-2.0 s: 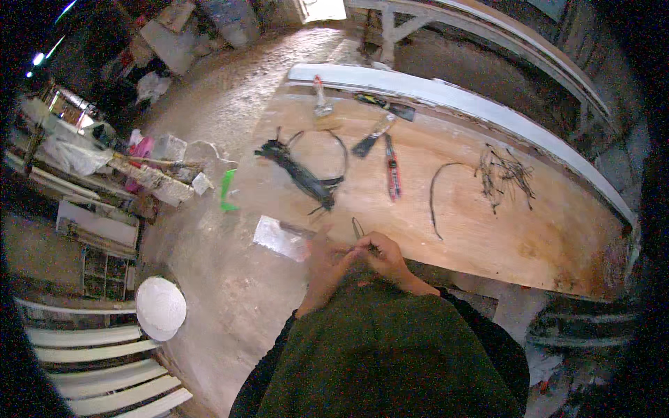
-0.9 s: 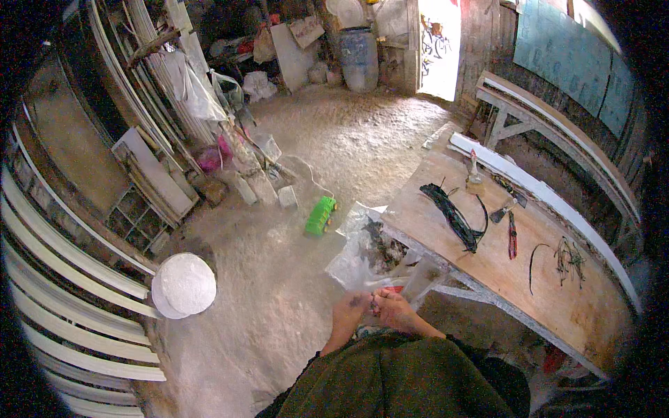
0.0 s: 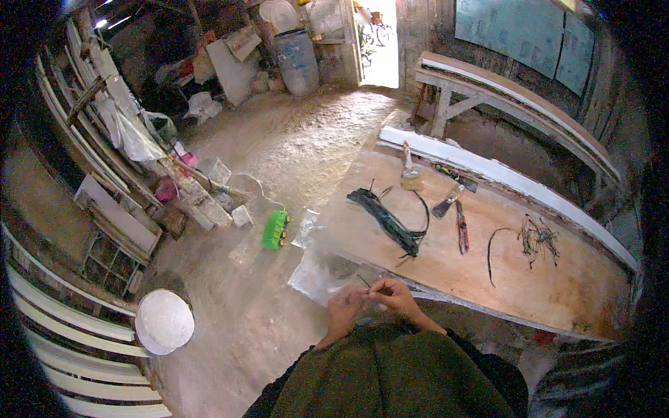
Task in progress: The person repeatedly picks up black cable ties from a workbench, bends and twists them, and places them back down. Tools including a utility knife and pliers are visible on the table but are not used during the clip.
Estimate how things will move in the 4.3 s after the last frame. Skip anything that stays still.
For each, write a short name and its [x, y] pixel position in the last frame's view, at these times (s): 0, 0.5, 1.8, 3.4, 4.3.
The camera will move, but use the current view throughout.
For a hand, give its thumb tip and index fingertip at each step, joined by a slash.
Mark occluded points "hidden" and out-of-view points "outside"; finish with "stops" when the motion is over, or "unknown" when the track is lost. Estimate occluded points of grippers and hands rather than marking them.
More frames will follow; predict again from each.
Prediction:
thin black tie strip: [365, 283] [432, 260] [444, 249] [228, 337] [190, 239]
left hand: [363, 295]/[364, 291] [430, 271]/[428, 270] [431, 266]/[431, 257] [236, 345]/[242, 344] [206, 234]/[204, 237]
right hand: [371, 296]/[371, 293] [436, 272]/[433, 267] [441, 262]/[443, 260] [248, 350]/[244, 345] [213, 235]/[213, 239]

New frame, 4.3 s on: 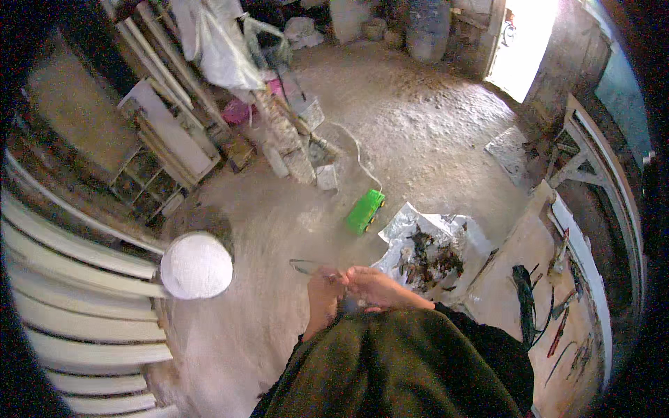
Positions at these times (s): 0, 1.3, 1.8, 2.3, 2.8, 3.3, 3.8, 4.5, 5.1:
thin black tie strip: [311, 268] [476, 91] [500, 90] [519, 72] [520, 74] [549, 98] [571, 138] [609, 170] [626, 198]
left hand: [347, 275]/[340, 276] [470, 96]/[465, 96] [501, 90]/[505, 88] [510, 71]/[511, 69] [512, 72]/[512, 68] [548, 97]/[549, 98] [571, 138]/[570, 142] [607, 169]/[605, 171] [628, 193]/[624, 197]
right hand: [352, 273]/[350, 277] [473, 100]/[474, 97] [504, 95]/[502, 96] [512, 72]/[512, 72] [513, 72]/[514, 73] [552, 98]/[551, 99] [572, 138]/[572, 141] [610, 169]/[611, 173] [628, 202]/[627, 205]

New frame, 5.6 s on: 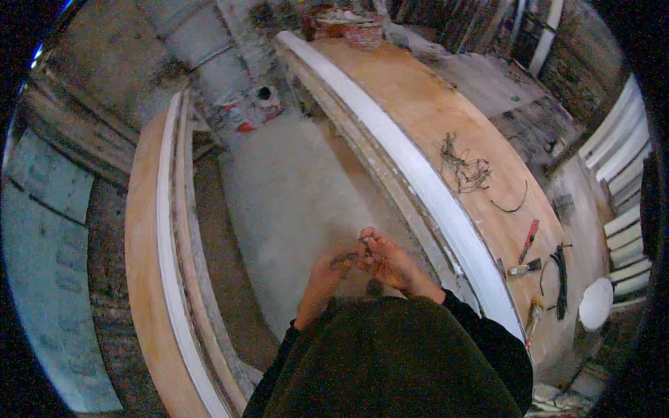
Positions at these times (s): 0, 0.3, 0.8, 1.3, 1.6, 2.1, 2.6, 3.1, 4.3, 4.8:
thin black tie strip: [362, 252] [406, 213] [403, 173] [447, 214] [469, 220] [481, 247] [486, 259] [480, 253] [492, 252] [476, 223]
left hand: [352, 264]/[353, 252] [378, 229]/[380, 228] [397, 167]/[398, 172] [421, 213]/[425, 210] [456, 212]/[454, 208] [479, 243]/[479, 241] [477, 247]/[473, 242] [476, 247]/[476, 246] [478, 244]/[475, 245] [478, 218]/[475, 215]
right hand: [372, 244]/[365, 238] [396, 222]/[393, 214] [415, 177]/[412, 172] [457, 211]/[472, 210] [479, 231]/[484, 230] [477, 255]/[480, 254] [487, 275]/[491, 275] [480, 261]/[483, 262] [503, 250]/[507, 250] [471, 239]/[472, 235]

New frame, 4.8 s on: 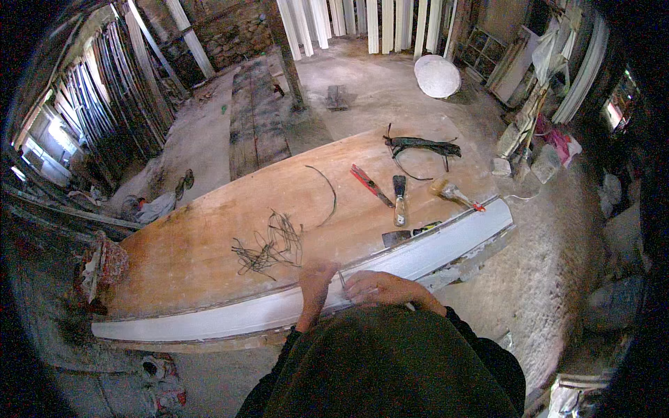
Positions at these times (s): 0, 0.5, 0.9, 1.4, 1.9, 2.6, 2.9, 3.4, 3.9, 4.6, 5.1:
thin black tie strip: [342, 279] [377, 269] [352, 267] [352, 265] [371, 270] [256, 267] [256, 259] hidden hidden hidden hidden
long curved black tie strip: [334, 193] [334, 193] [334, 193] [334, 193] [334, 193] [334, 193] [334, 193] [340, 196] [325, 243] [365, 250] [348, 249]
left hand: [336, 266]/[331, 268] [371, 288]/[368, 289] [340, 269]/[335, 273] [347, 268]/[347, 267] [377, 286]/[369, 290] [256, 264]/[259, 266] [264, 256]/[264, 255] [262, 267]/[261, 263] [325, 274]/[313, 255] [323, 283]/[325, 283] [347, 268]/[349, 270]
right hand: [361, 304]/[356, 299] [373, 255]/[375, 250] [369, 274]/[370, 269] [362, 273]/[364, 273] [372, 251]/[373, 246] [341, 293]/[349, 292] [332, 242]/[334, 240] [333, 229]/[330, 228] [313, 255]/[309, 248] [415, 221]/[414, 222] [375, 245]/[377, 240]

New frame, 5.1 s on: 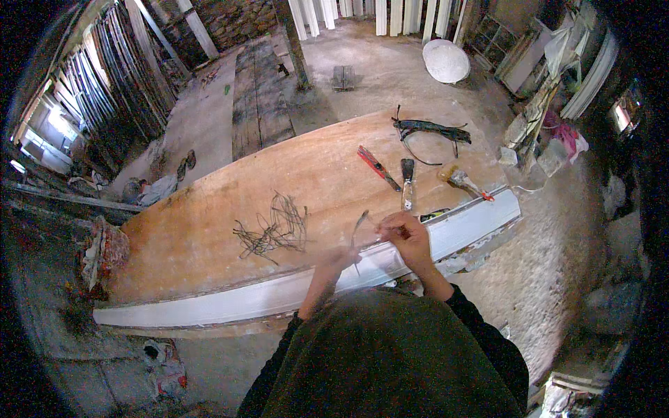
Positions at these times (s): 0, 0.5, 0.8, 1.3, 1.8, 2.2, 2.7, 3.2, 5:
long curved black tie strip: [354, 235] [339, 223] [341, 223] [331, 226] [346, 226] [372, 255] [373, 257] [358, 271] [483, 380]
left hand: [352, 254]/[354, 256] [342, 244]/[346, 241] [342, 242]/[346, 242] [346, 241]/[349, 244] [355, 253]/[354, 250] [367, 264]/[368, 260] [367, 279]/[361, 277] [353, 288]/[352, 283] [470, 376]/[475, 366]
right hand: [383, 232]/[385, 227] [360, 257]/[359, 251] [362, 259]/[360, 250] [360, 258]/[359, 250] [359, 259]/[361, 254] [363, 264]/[366, 259] [371, 285]/[372, 281] [365, 299]/[362, 293] [476, 373]/[475, 370]

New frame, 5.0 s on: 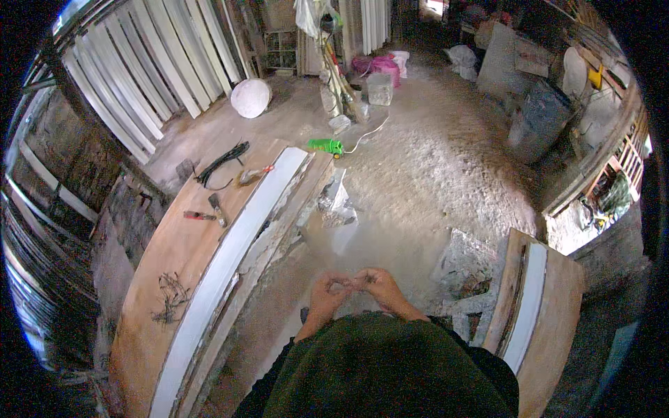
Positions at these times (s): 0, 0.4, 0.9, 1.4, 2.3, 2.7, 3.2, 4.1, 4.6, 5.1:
long curved black tie strip: [350, 282] [358, 261] [363, 254] [360, 259] [365, 281] [348, 279] [350, 255] [349, 270] [342, 292] [310, 286]
left hand: [351, 290]/[347, 279] [347, 272]/[339, 253] [337, 270]/[328, 246] [346, 270]/[344, 265] [359, 286]/[359, 281] [342, 279]/[341, 278] [342, 275]/[341, 259] [334, 279]/[332, 272] [331, 299]/[319, 282] [300, 290]/[296, 288]
right hand: [355, 282]/[356, 281] [350, 265]/[350, 263] [341, 264]/[343, 262] [349, 271]/[349, 270] [364, 285]/[366, 281] [358, 284]/[360, 275] [362, 265]/[356, 258] [366, 266]/[358, 263] [353, 284]/[354, 278] [329, 292]/[327, 289]

